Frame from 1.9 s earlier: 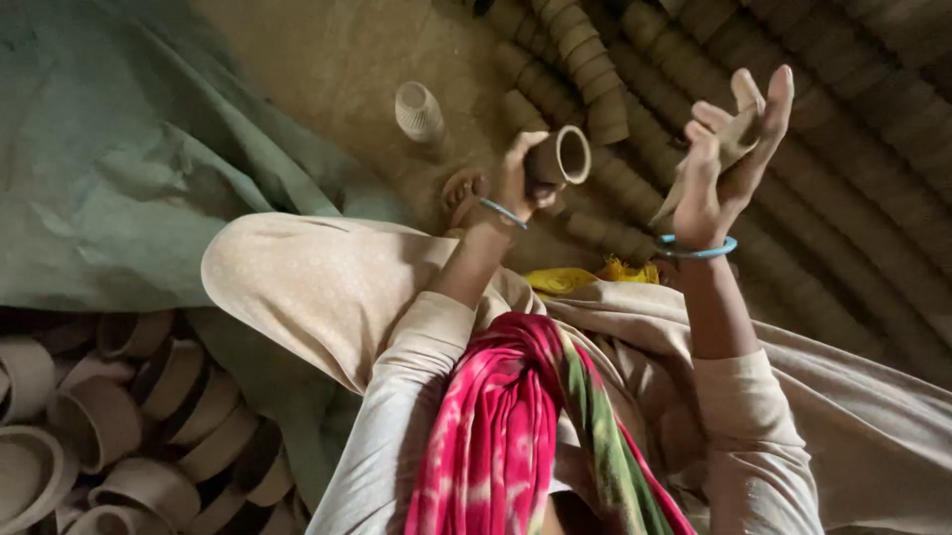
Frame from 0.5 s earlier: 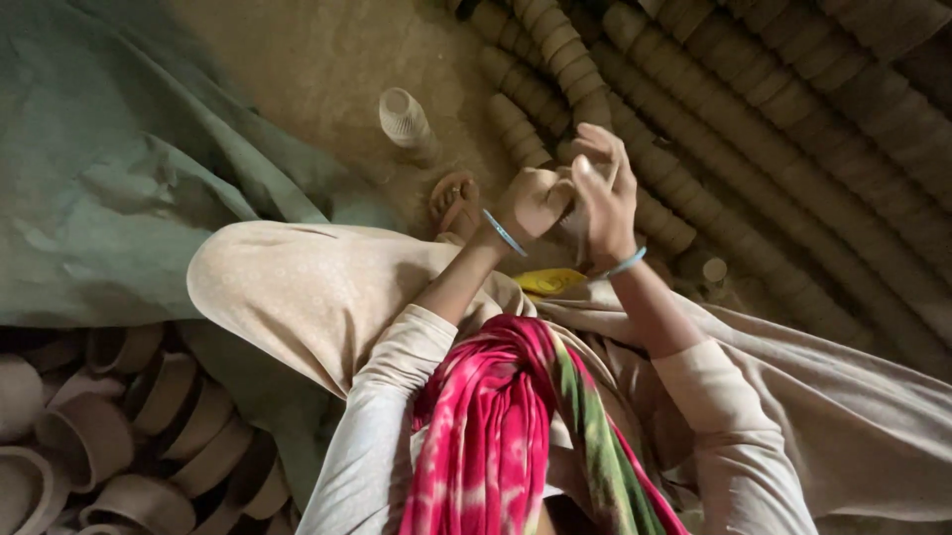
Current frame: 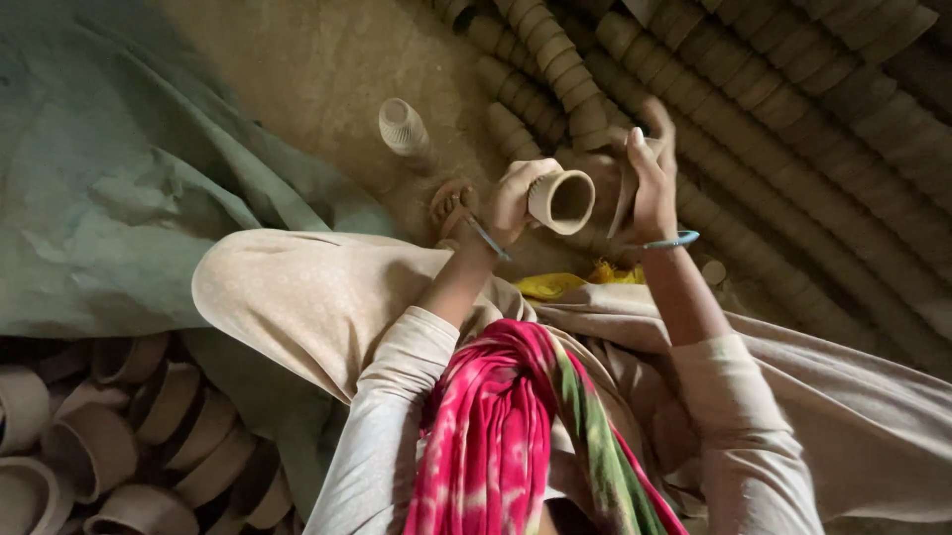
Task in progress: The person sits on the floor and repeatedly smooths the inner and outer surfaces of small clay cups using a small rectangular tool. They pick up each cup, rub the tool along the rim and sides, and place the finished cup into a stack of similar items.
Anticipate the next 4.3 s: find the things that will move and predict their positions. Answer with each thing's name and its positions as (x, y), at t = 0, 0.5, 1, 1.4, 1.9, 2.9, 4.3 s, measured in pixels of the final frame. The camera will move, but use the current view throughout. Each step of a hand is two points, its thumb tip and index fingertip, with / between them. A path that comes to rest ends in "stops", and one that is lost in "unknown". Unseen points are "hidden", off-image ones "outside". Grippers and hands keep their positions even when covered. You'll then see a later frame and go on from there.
ribbed clay cup: (561, 201) (571, 195) (555, 231) (568, 197) (562, 200) (555, 211) (556, 203)
rectangular sanding sheet: (626, 186) (584, 192) (567, 212) (587, 190) (596, 176) (564, 196) (581, 170)
left hand: (545, 162)/(563, 191) (563, 167)/(565, 185) (576, 168)/(579, 162) (564, 165)/(566, 176) (544, 163)/(562, 183) (553, 168)/(574, 169) (542, 165)/(551, 175)
right hand: (638, 135)/(637, 112) (546, 209)/(560, 153) (540, 230)/(536, 185) (579, 158)/(589, 118) (607, 124)/(594, 116) (531, 216)/(541, 137) (553, 144)/(541, 148)

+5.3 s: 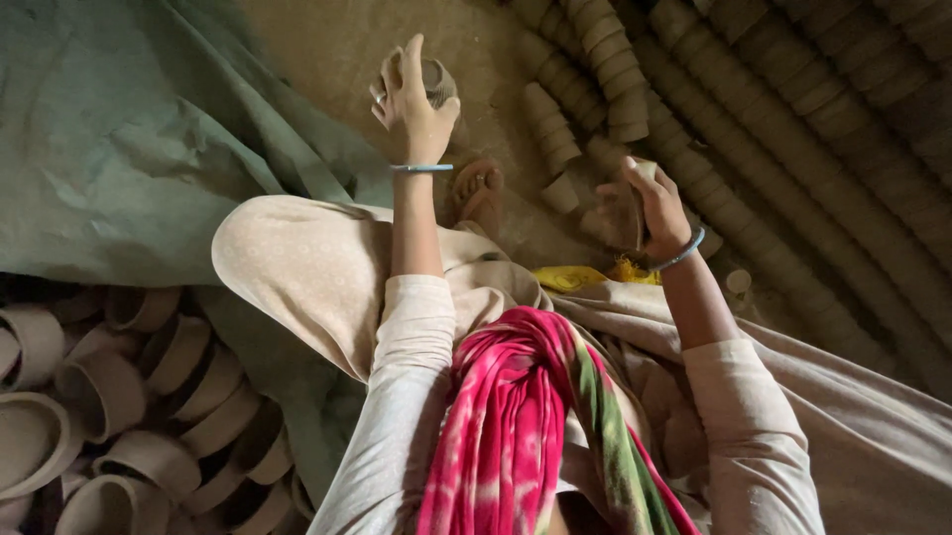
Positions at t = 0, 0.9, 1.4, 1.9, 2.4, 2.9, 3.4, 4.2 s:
ribbed clay cup: (561, 195) (560, 188) (579, 144) (585, 223) (604, 220) (571, 216) (599, 204) (599, 208)
rectangular sanding sheet: (625, 213) (648, 208) (652, 200) (607, 218) (626, 216) (593, 207) (608, 198) (627, 199)
left hand: (450, 102)/(417, 40) (553, 165)/(539, 163) (542, 116)/(586, 120) (582, 157)/(596, 166) (615, 191)/(612, 205) (601, 190)/(601, 187) (600, 164)/(604, 171) (600, 178)/(601, 185)
right hand: (631, 160)/(622, 161) (667, 161)/(654, 162) (690, 154)/(679, 132) (565, 247)/(576, 187) (623, 153)/(608, 140) (562, 245)/(582, 171) (610, 178)/(614, 143) (602, 189)/(610, 148)

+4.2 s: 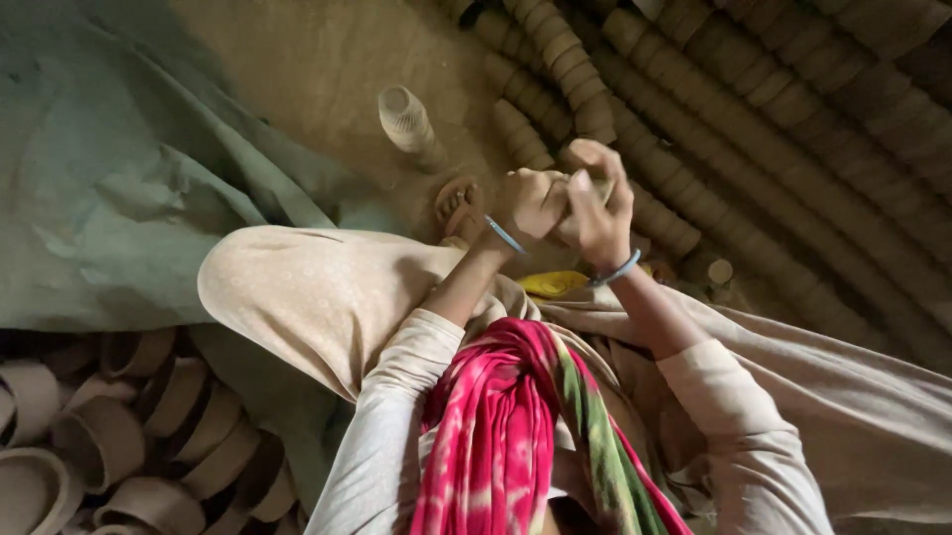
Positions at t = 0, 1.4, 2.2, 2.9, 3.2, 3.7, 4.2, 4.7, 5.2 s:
ribbed clay cup: (570, 208) (556, 184) (550, 201) (556, 205) (546, 200) (565, 208) (542, 204) (555, 216) (542, 208)
rectangular sanding sheet: (592, 196) (619, 168) (569, 179) (577, 184) (566, 170) (573, 197) (562, 194) (562, 191) (561, 186)
left hand: (568, 180)/(571, 186) (533, 145)/(549, 154) (532, 164)/(554, 151) (542, 167)/(550, 182) (540, 183)/(539, 168) (559, 173)/(568, 177) (558, 188)/(562, 174) (535, 175)/(562, 190) (523, 173)/(543, 163)
right hand: (567, 190)/(569, 150) (632, 124)/(640, 87) (551, 162)/(577, 103) (550, 143)/(553, 123) (547, 157)/(562, 121) (574, 155)/(572, 131) (524, 205)/(537, 155) (562, 148)/(553, 154) (535, 183)/(556, 118)

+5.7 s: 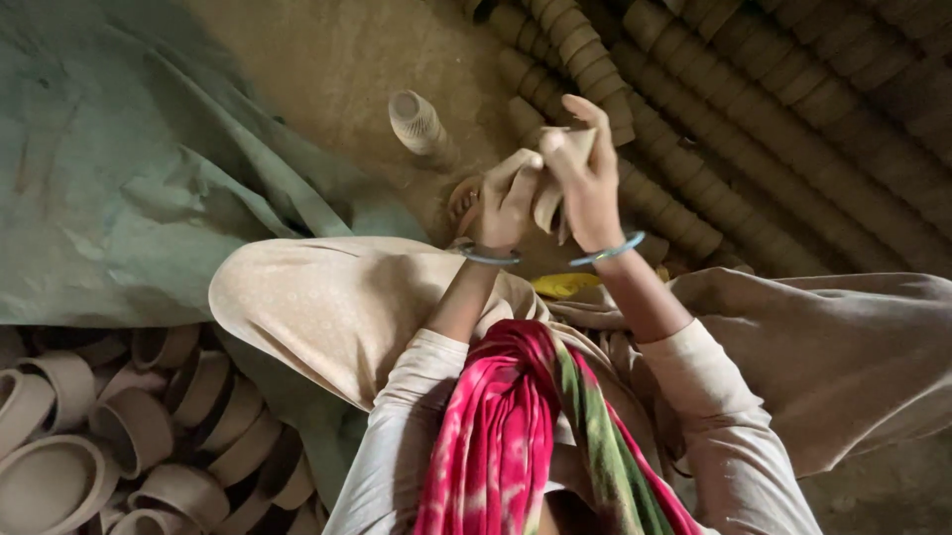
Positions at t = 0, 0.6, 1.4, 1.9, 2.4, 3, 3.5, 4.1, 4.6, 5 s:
ribbed clay cup: (547, 198) (565, 233) (398, 124) hidden hidden hidden hidden hidden hidden hidden
tall stack of ribbed cups: (424, 131) (424, 131) (412, 146) (433, 203) (462, 193) outside outside outside outside outside
rectangular sanding sheet: (570, 163) (565, 177) (578, 202) stops
left hand: (534, 162)/(548, 175) (560, 212)/(565, 208) (425, 120)/(417, 105) (413, 228)/(417, 192) (477, 241)/(447, 201) outside outside outside outside outside
right hand: (560, 133)/(567, 105) (549, 146)/(533, 143) (500, 150)/(502, 152) (457, 161)/(441, 185) (480, 119)/(471, 133) outside outside outside outside outside

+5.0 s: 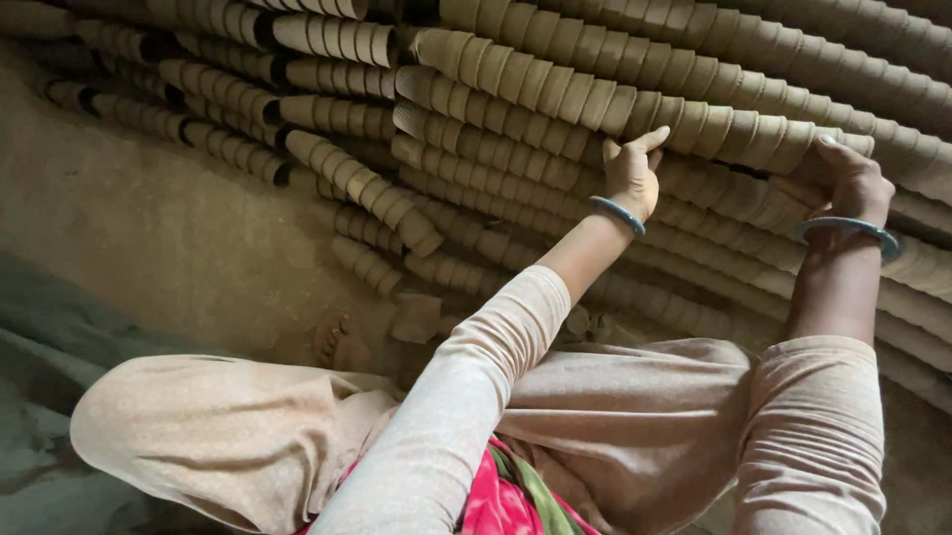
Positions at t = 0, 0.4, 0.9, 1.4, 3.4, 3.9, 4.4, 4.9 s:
tall stack of ribbed cups: (751, 138) (754, 141) (745, 159) (757, 149) hidden hidden hidden hidden
rectangular sanding sheet: (416, 317) (416, 317) (416, 317) (416, 317) (416, 317) (416, 317) (420, 339) (395, 319)
row of nested clay cups: (521, 77) (521, 77) (532, 105) (535, 106) hidden hidden hidden hidden
left hand: (664, 131)/(628, 120) (536, 123)/(509, 86) (466, 67)/(443, 50) (431, 72)/(421, 51) (397, 307)/(391, 304) (420, 329)/(430, 304) (411, 364)/(419, 350) (377, 324)/(371, 312)
right hand: (836, 134)/(831, 132) (859, 134)/(840, 136) (869, 154)/(846, 156) (877, 148)/(850, 128) unknown

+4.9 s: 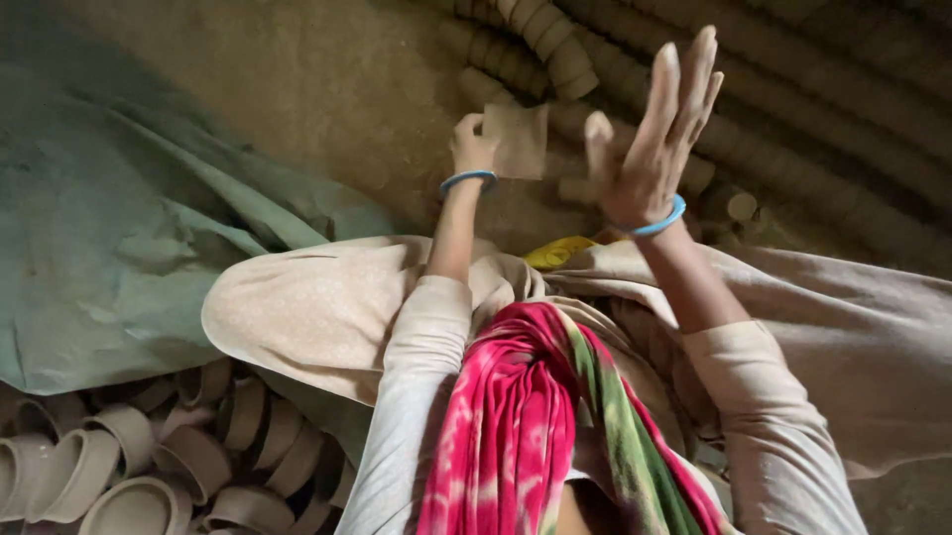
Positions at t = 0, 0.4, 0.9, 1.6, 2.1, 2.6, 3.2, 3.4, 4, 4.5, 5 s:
rectangular sanding sheet: (516, 140) (526, 145) (675, 180) (540, 236) (600, 208) (606, 212) (654, 222) (680, 215) (672, 228) (687, 213) outside
short stack of clay cups: (483, 92) (483, 92) (483, 92) (483, 92) (504, 118) (494, 127) (527, 129) (541, 146) (522, 131) (520, 157) (520, 157)
short stack of clay cups: (577, 192) (590, 196) (603, 201) (612, 185) hidden hidden hidden (634, 219) (634, 219) (634, 219) hidden
small clay cup: hidden hidden hidden hidden hidden (496, 123) (526, 123) (541, 143) (518, 114) (508, 109) (562, 182)
left hand: (492, 134)/(486, 119) (511, 128)/(512, 109) (589, 165)/(576, 170) (566, 167)/(552, 116) (527, 145)/(511, 100) (491, 122)/(495, 128) (541, 129)/(489, 92) (554, 155)/(510, 100) (542, 138)/(492, 104) (510, 120)/(502, 92) (597, 171)/(601, 145)
right hand: (597, 131)/(655, 69) (577, 155)/(581, 140) (691, 160)/(684, 159) (586, 213)/(584, 192) (640, 202)/(638, 177) (645, 198)/(642, 189) (669, 185)/(660, 188) (686, 173)/(678, 171) (687, 172)/(677, 170) (703, 160)/(697, 158) (563, 241)/(574, 156)

